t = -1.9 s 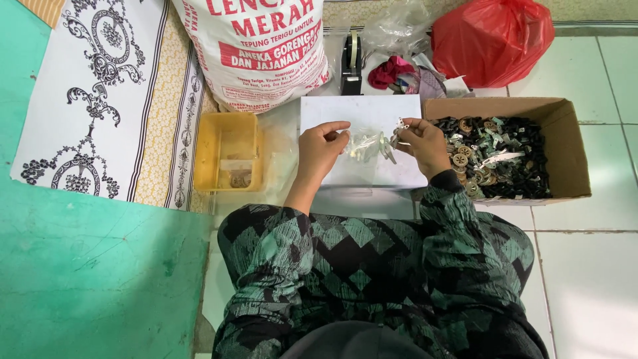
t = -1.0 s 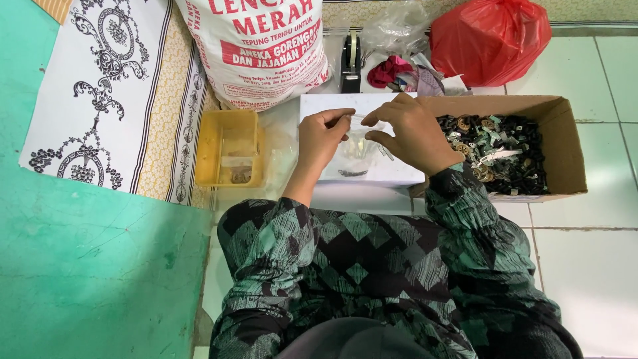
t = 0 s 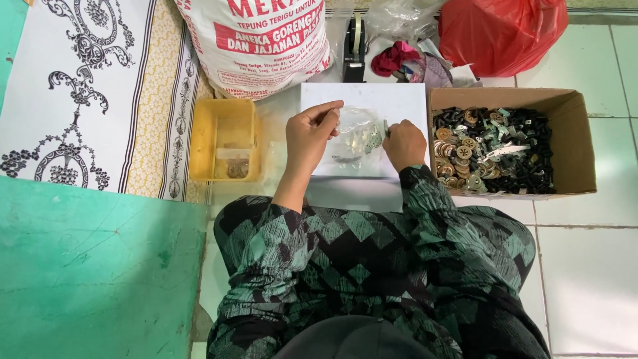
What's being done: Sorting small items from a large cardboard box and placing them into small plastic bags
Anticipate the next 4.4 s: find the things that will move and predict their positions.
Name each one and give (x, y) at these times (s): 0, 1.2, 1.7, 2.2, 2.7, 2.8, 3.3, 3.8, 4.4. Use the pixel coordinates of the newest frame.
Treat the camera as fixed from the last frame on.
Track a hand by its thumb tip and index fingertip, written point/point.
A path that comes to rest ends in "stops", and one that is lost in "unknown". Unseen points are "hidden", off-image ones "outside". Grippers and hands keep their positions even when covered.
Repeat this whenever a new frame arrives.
small clear plastic bag: (353, 136) (355, 127) (358, 126) (382, 125) (376, 123) (364, 121) (357, 131) (353, 131) (356, 135)
left hand: (337, 114)/(340, 106) (336, 94)/(336, 80) (354, 135)/(350, 100) (361, 143)/(367, 143) (370, 148)/(364, 129) (359, 123)/(361, 114) (338, 115)/(336, 106) (336, 114)/(333, 114) (342, 116)/(339, 115)
right hand: (389, 140)/(393, 134) (371, 112)/(370, 111) (369, 103)/(371, 105) (412, 60)/(403, 73) (384, 105)/(386, 88) (375, 117)/(374, 98) (369, 120)/(362, 111) (369, 139)/(384, 128) (382, 140)/(379, 130)

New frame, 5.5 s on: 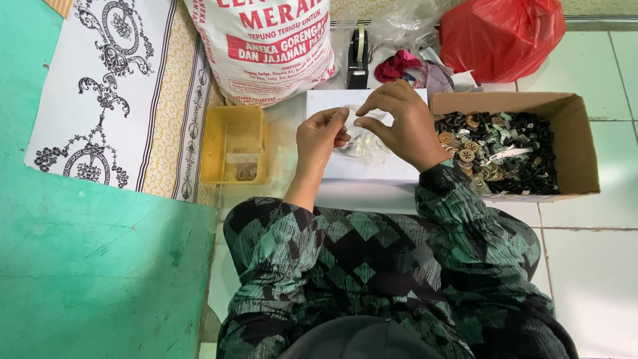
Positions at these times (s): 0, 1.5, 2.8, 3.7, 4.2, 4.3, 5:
left hand: (346, 112)/(345, 115) (310, 92)/(330, 90) (352, 108)/(349, 106) (360, 121)/(344, 89) (357, 131)/(351, 129) (354, 130)/(348, 129) (347, 111)/(347, 111)
right hand: (355, 117)/(359, 112) (362, 133)/(361, 130) (370, 112)/(369, 107) (365, 122)/(364, 123) (366, 119)/(361, 120) (364, 126)/(361, 118) (362, 133)/(364, 126)

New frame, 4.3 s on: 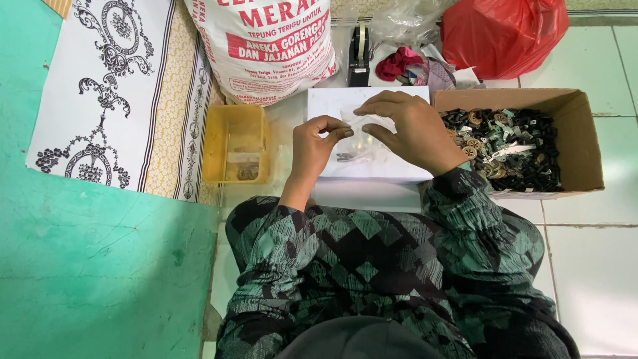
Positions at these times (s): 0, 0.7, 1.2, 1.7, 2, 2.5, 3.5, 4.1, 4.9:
small clear plastic bag: (358, 139) (352, 134) (358, 143) (363, 130) (368, 123) (379, 127) (374, 131) (373, 131) (361, 127)
small metal clip: hidden hidden hidden (388, 141) hidden hidden (396, 112) (392, 91) hidden
left hand: (355, 128)/(349, 127) (348, 109)/(348, 109) (356, 115)/(352, 116) (358, 117)/(366, 117) (356, 113)/(365, 115) (368, 111)/(376, 116) (365, 113)/(373, 116) (368, 116)/(374, 112) (352, 103)/(360, 104)
right hand: (365, 125)/(361, 117) (363, 131)/(365, 125) (368, 130)/(372, 126) (378, 119)/(385, 86) (385, 140)/(393, 128) (385, 139)/(385, 139) (390, 121)/(390, 117) (396, 78)/(402, 73) (372, 108)/(376, 95)

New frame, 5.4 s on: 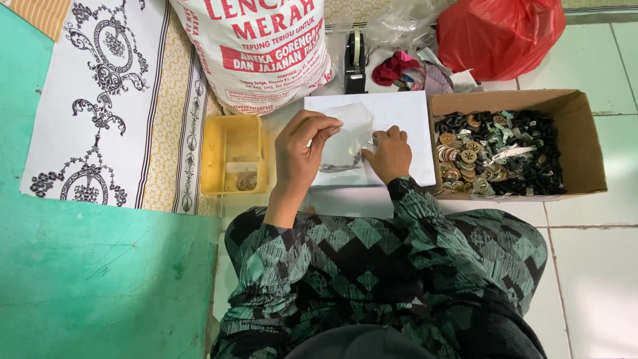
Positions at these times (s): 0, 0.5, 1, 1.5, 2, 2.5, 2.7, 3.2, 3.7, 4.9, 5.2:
small clear plastic bag: (345, 138) (357, 133) (366, 138) (368, 140) (362, 146) (360, 140) (354, 135) (359, 134) (363, 133) (365, 141) (363, 141)
small metal clip: (372, 141) (379, 127) (387, 112) (395, 97) hidden hidden hidden hidden hidden hidden hidden
small metal clip: hidden hidden hidden hidden hidden hidden hidden hidden (376, 155) (367, 106) hidden
left hand: (334, 122)/(341, 123) (348, 121)/(355, 123) (361, 126)/(367, 127) (363, 127)/(368, 126) (362, 127)/(368, 128) (351, 125)/(359, 129) (349, 124)/(357, 128) (354, 121)/(362, 123) (358, 124)/(364, 126) (365, 126)/(372, 128) (364, 128)/(369, 130)
right hand: (364, 151)/(377, 136) (380, 146)/(384, 144) (381, 144)/(382, 142) (403, 88)/(404, 84) (378, 118)/(380, 117) (391, 100)/(387, 75) (380, 125)/(376, 115) (378, 150)/(370, 148) (378, 157)/(381, 153) (379, 111)/(374, 107) (377, 115)/(379, 116)

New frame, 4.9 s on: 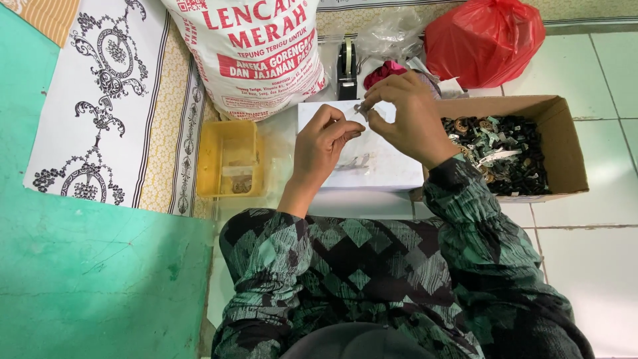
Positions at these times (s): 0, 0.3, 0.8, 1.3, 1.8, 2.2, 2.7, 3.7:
small clear plastic bag: (357, 140) (355, 140) (354, 145) (356, 140) (350, 141) (357, 142) (353, 146) (359, 154)
left hand: (357, 125)/(363, 127) (356, 127)/(361, 129) (350, 128)/(344, 130) (345, 125)/(332, 126) (347, 152)/(312, 87) (354, 152)/(362, 150) (344, 141)/(350, 138) (344, 136)/(343, 120)
right hand: (370, 112)/(365, 108) (368, 115)/(371, 117) (370, 136)/(380, 134) (368, 121)/(380, 117) (365, 126)/(369, 124) (379, 117)/(383, 92) (362, 162)/(359, 161) (375, 125)/(372, 120)

